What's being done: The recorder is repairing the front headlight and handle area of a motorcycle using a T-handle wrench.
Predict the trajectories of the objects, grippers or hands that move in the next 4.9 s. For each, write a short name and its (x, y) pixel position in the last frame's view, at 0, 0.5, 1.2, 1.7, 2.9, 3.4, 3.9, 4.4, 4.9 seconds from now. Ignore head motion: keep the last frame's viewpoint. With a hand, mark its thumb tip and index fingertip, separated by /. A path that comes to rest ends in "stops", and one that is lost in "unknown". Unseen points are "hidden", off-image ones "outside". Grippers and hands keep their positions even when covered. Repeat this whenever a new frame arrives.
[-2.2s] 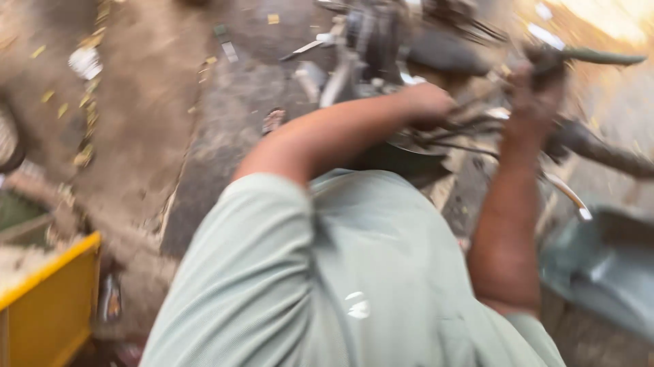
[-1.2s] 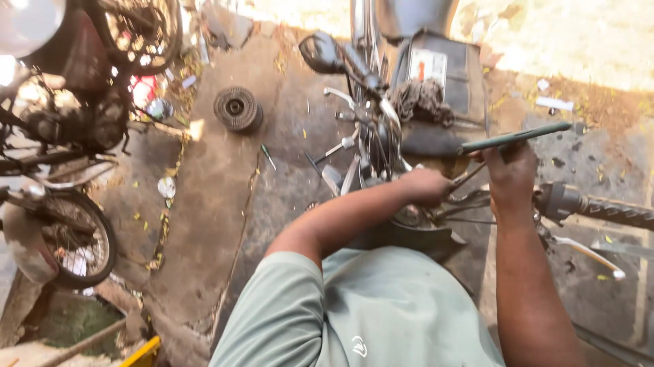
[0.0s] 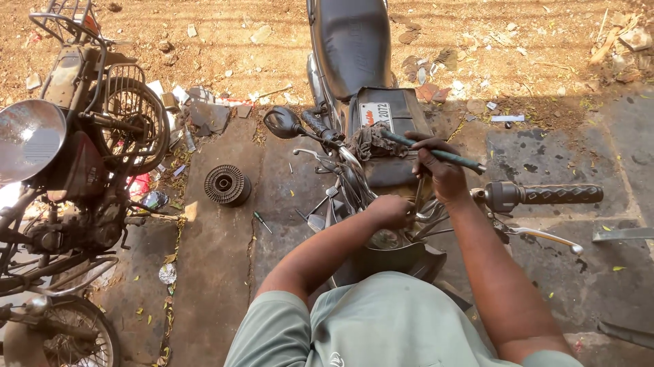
T-handle wrench with green grip: (425, 168) (429, 173) (426, 171) (427, 173) (461, 161) (466, 166) (490, 162) (501, 164) (497, 167)
left hand: (415, 221)/(410, 218) (402, 163)/(413, 162) (415, 134)/(421, 148) (420, 136)/(417, 153) (388, 191)/(389, 190) (392, 199)/(399, 197) (386, 193)/(393, 191) stops
right hand: (425, 149)/(421, 148) (428, 161)/(436, 159) (422, 165)/(426, 160) (419, 158)/(420, 167) (475, 150)/(474, 144) (483, 156)/(480, 150) (510, 153)/(512, 145) (526, 153)/(527, 147) (523, 151)/(523, 151)

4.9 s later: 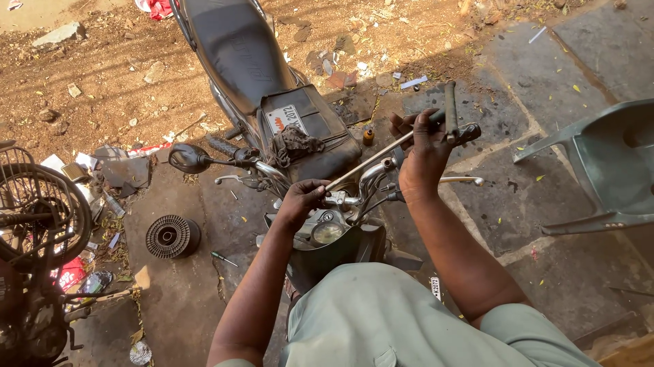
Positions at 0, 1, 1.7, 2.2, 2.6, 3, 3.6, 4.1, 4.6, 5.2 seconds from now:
T-handle wrench with green grip: (411, 135) (391, 141) (358, 163) (348, 173) (344, 167) (332, 168) (318, 174) (315, 168) (312, 159) (306, 164)
left hand: (324, 187)/(330, 183) (307, 175)/(309, 175) (315, 187)/(320, 189) (322, 191)/(322, 205) (316, 196)/(318, 205) (313, 193)/(321, 197) (312, 191)/(320, 195) (314, 195)/(316, 203) (319, 188)/(316, 185) (313, 193)/(313, 187)
right hand: (422, 115)/(423, 115) (400, 127)/(406, 124) (354, 156)/(358, 153) (337, 174)/(339, 170) (332, 169)/(335, 162) (320, 167)/(322, 161) (309, 177)/(311, 174) (306, 166)/(309, 164) (303, 159)/(298, 152) (292, 158)/(287, 153)

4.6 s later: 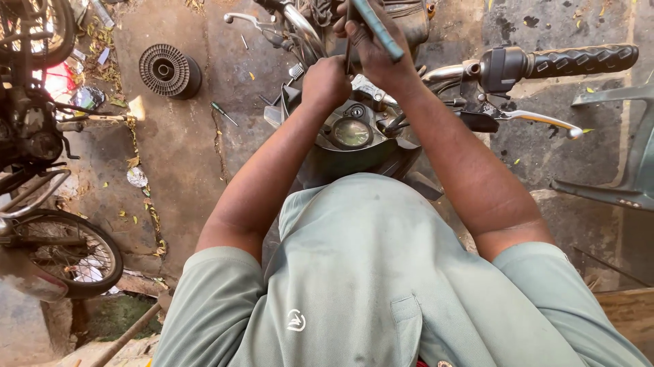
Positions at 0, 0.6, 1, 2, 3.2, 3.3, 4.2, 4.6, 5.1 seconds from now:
left hand: (350, 76)/(347, 71) (341, 81)/(343, 72) (346, 70)/(343, 58) (348, 82)/(352, 67) (294, 100)/(316, 102) (293, 100)/(314, 100) (295, 97)/(317, 101) (294, 98)/(315, 103) (330, 62)/(320, 51)
right hand: (346, 25)/(341, 12) (332, 19)/(325, 10) (342, 11)/(339, 5) (341, 28)/(337, 19) (360, 22)/(359, 17) (353, 22)/(354, 20) (353, 15)/(355, 12) (353, 6)/(352, 4) (348, 14)/(349, 8)

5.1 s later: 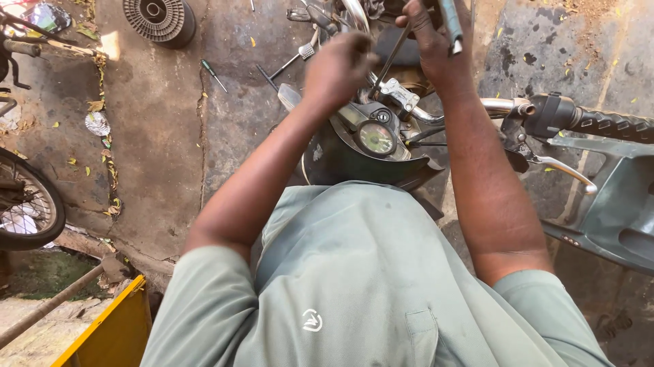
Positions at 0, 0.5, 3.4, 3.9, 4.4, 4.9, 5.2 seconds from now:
T-handle wrench with green grip: (407, 31) (403, 30) (402, 21) (407, 17) outside (395, 17) (400, 14)
left hand: (370, 51)/(360, 37) (393, 67)/(386, 57) (393, 65)/(384, 60) (392, 70)/(386, 61) (386, 72)/(384, 63) (385, 74)/(377, 62) (384, 77)/(377, 69)

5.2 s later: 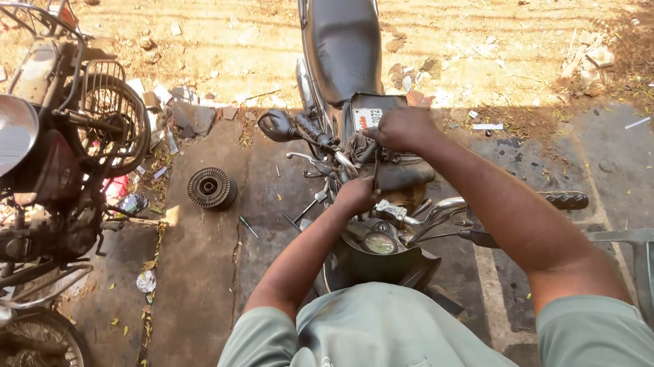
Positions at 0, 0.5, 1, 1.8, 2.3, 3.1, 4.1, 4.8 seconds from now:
T-handle wrench with green grip: (378, 153) (379, 148) (378, 152) (378, 155) (377, 155) (377, 157) (362, 152) (356, 144)
left hand: (378, 193)/(373, 188) (377, 194)/(372, 189) (377, 195)/(374, 187) (375, 197)/(372, 191) (376, 199)/(371, 192) (376, 200)/(372, 194) (354, 143)/(350, 125) (332, 125)/(332, 122)
right hand: (368, 135)/(393, 141) (385, 131)/(382, 115) (394, 143)/(398, 140) (393, 155)/(394, 141) (392, 147)/(388, 140) (394, 156)/(368, 137) (369, 151)/(376, 149) (353, 141)/(371, 139)

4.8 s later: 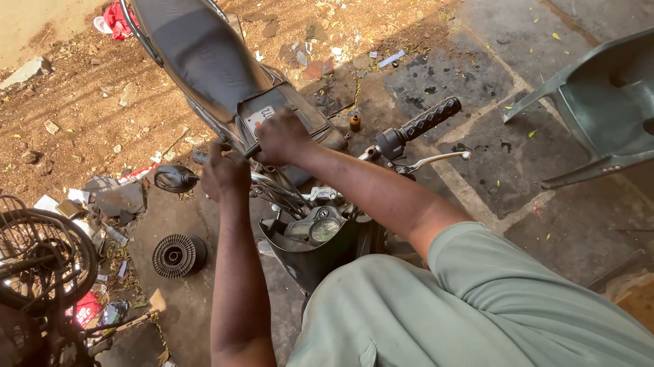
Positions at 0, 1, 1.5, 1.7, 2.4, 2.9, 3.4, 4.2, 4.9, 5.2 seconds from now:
T-handle wrench with green grip: (260, 158) (259, 160) (271, 153) (274, 150) (280, 148) (284, 152) (267, 159) (282, 167) (302, 140) (311, 138)
left hand: (226, 153)/(226, 150) (227, 148)/(232, 144) (210, 146)/(221, 146) (292, 179)/(293, 167) (303, 169)/(301, 170) (232, 160)/(227, 155) (243, 146)/(230, 128) (242, 146)/(232, 136) (318, 157)/(318, 155) (327, 158)/(330, 159)
right hand: (254, 157)/(270, 146) (251, 159)/(275, 146) (263, 148)/(276, 139) (266, 143)/(270, 135) (283, 136)/(265, 139) (285, 143)/(289, 137) (265, 151)/(268, 146) (259, 151)/(276, 150) (294, 135)/(297, 135) (288, 136)/(301, 131)

